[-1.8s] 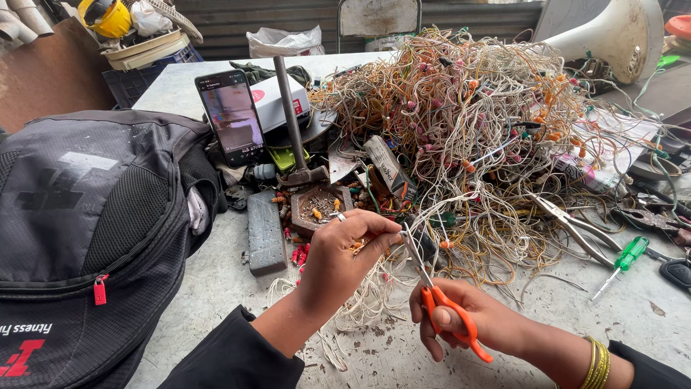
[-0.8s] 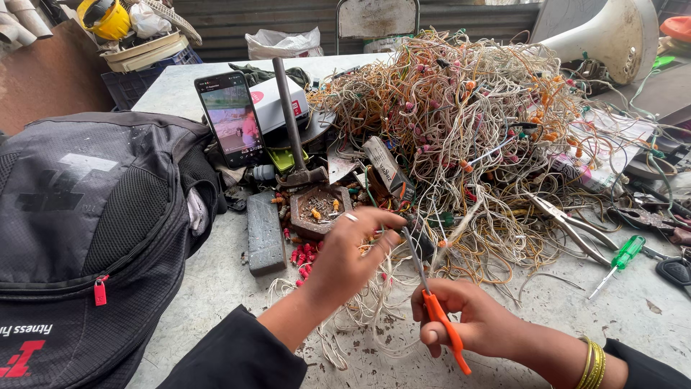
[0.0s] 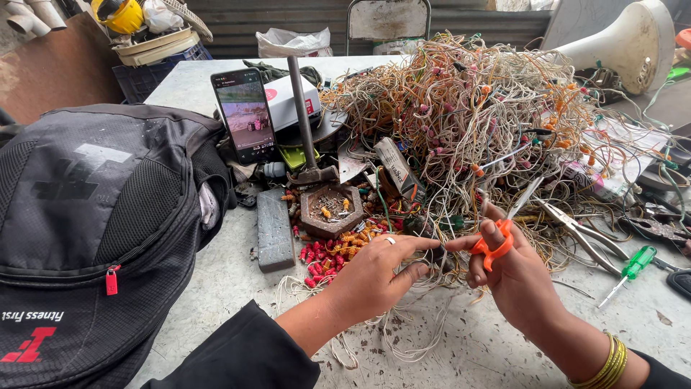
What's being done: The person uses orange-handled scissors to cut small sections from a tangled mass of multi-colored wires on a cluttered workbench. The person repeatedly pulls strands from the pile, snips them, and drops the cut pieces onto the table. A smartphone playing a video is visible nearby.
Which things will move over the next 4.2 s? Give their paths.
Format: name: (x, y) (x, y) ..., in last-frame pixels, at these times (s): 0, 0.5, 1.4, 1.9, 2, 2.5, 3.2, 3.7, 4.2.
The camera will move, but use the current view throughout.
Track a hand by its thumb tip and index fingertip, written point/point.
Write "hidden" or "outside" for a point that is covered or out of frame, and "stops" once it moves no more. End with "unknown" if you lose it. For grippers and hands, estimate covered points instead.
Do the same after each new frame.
orange-handled scissors: (504, 225) (479, 252) (452, 272) (465, 268) (449, 281) (436, 293) (441, 286) (442, 280) (465, 250)
white string-light wire strand: (443, 237) (449, 245) (440, 249) (433, 238) (428, 236) (417, 226) (432, 238) (433, 238) (439, 228)
left hand: (427, 270)/(437, 244) (429, 259)/(435, 230) (429, 271)/(435, 260) (415, 250)/(417, 239) (410, 243)/(411, 233) (399, 231)/(399, 223) (414, 250)/(416, 243) (412, 246)/(412, 241) (372, 218)/(378, 215)
right hand: (494, 223)/(482, 208) (455, 279)/(452, 259) (430, 302)/(434, 274) (438, 299)/(443, 261) (431, 318)/(429, 289) (435, 317)/(424, 316) (448, 307)/(431, 309) (436, 309)/(439, 312) (470, 259)/(445, 272)

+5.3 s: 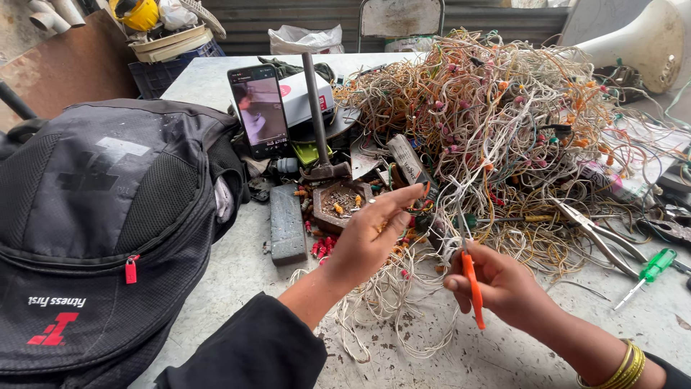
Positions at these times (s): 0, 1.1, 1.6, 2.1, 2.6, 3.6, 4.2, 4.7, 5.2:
orange-handled scissors: (466, 255) (451, 283) (450, 285) (453, 273) (455, 271) (446, 293) (456, 281) (454, 276) (478, 252)
white string-light wire strand: (446, 238) (442, 224) (428, 190) (436, 203) (441, 206) (433, 207) (446, 219) (452, 214) (452, 214)
left hand: (410, 215)/(420, 187) (426, 242)/(432, 222) (400, 214)/(409, 198) (411, 229)/(420, 215) (429, 228)/(430, 207) (416, 220)/(415, 217) (429, 238)/(430, 234) (425, 236)/(425, 233) (395, 218)/(391, 209)
right hand: (449, 282)/(451, 279) (433, 316)/(449, 293) (430, 316)/(446, 297) (446, 296)/(445, 301) (431, 299)/(449, 285) (450, 324)/(438, 321) (466, 298)/(442, 307) (452, 301)/(447, 305) (486, 261)/(460, 279)

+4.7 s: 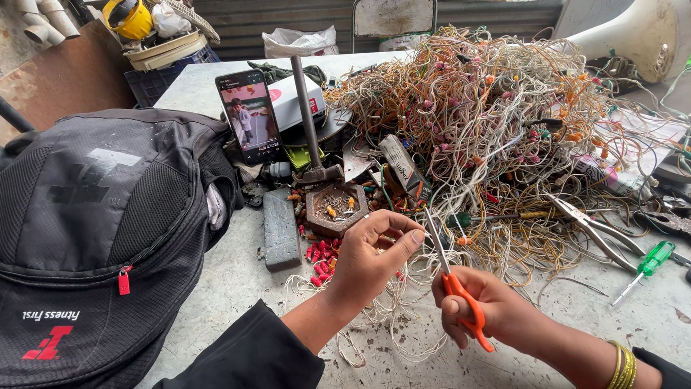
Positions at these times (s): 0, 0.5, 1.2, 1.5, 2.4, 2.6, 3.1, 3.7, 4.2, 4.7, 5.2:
orange-handled scissors: (449, 277) (472, 251) (471, 236) (471, 249) (426, 323) (432, 323) (503, 244) (445, 306) (449, 280) (452, 277) (520, 226)
bunch of loose white wires: (379, 307) (379, 307) (379, 307) (379, 307) (379, 307) (379, 307) (379, 307) (379, 307) (379, 307) (379, 307) (384, 290)
white string-light wire strand: (445, 214) (445, 214) (457, 217) (460, 205) (443, 231) (418, 201) (383, 174) (416, 196) (450, 228) (452, 223) hidden
left hand: (418, 237)/(419, 234) (388, 219)/(385, 211) (392, 216)/(388, 205) (403, 223)/(404, 198) (433, 259)/(437, 248) (397, 215)/(399, 208) (354, 182)/(357, 172) (390, 208)/(392, 196) (428, 247)/(432, 233) (425, 243)/(431, 233) (403, 255)/(381, 226)
right hand: (447, 302)/(443, 306) (480, 260)/(455, 279) (452, 254)/(457, 256) (446, 277)/(464, 270) (426, 350)/(437, 319) (427, 349)/(444, 313) (494, 266)/(530, 257) (461, 340)/(423, 320) (466, 305)/(424, 299) (461, 303)/(434, 304) (516, 248)/(485, 242)

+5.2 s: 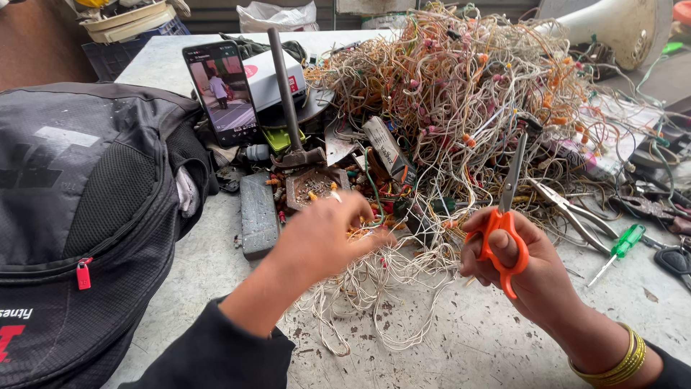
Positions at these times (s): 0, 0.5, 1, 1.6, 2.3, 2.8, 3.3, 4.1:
orange-handled scissors: (503, 214) (498, 218) (493, 215) (513, 207) (459, 234) (449, 244) (450, 245) (426, 297)
bunch of loose white wires: (365, 281) (369, 242) (316, 223) (382, 275) (348, 265) (357, 255) (351, 242) (351, 242)
left hand: (385, 244)/(363, 214) (352, 202)/(368, 198) (278, 172)/(295, 159) (408, 289)/(395, 248) (358, 261)/(354, 183) (345, 247)/(343, 217) (418, 281)/(420, 263) (382, 227)/(383, 218)
right hand: (499, 236)/(468, 230) (483, 240)/(460, 226) (483, 230)/(459, 220) (500, 223)/(476, 212) (435, 263)/(448, 246) (437, 267)/(451, 244) (431, 273)/(439, 243) (446, 315)/(413, 323)

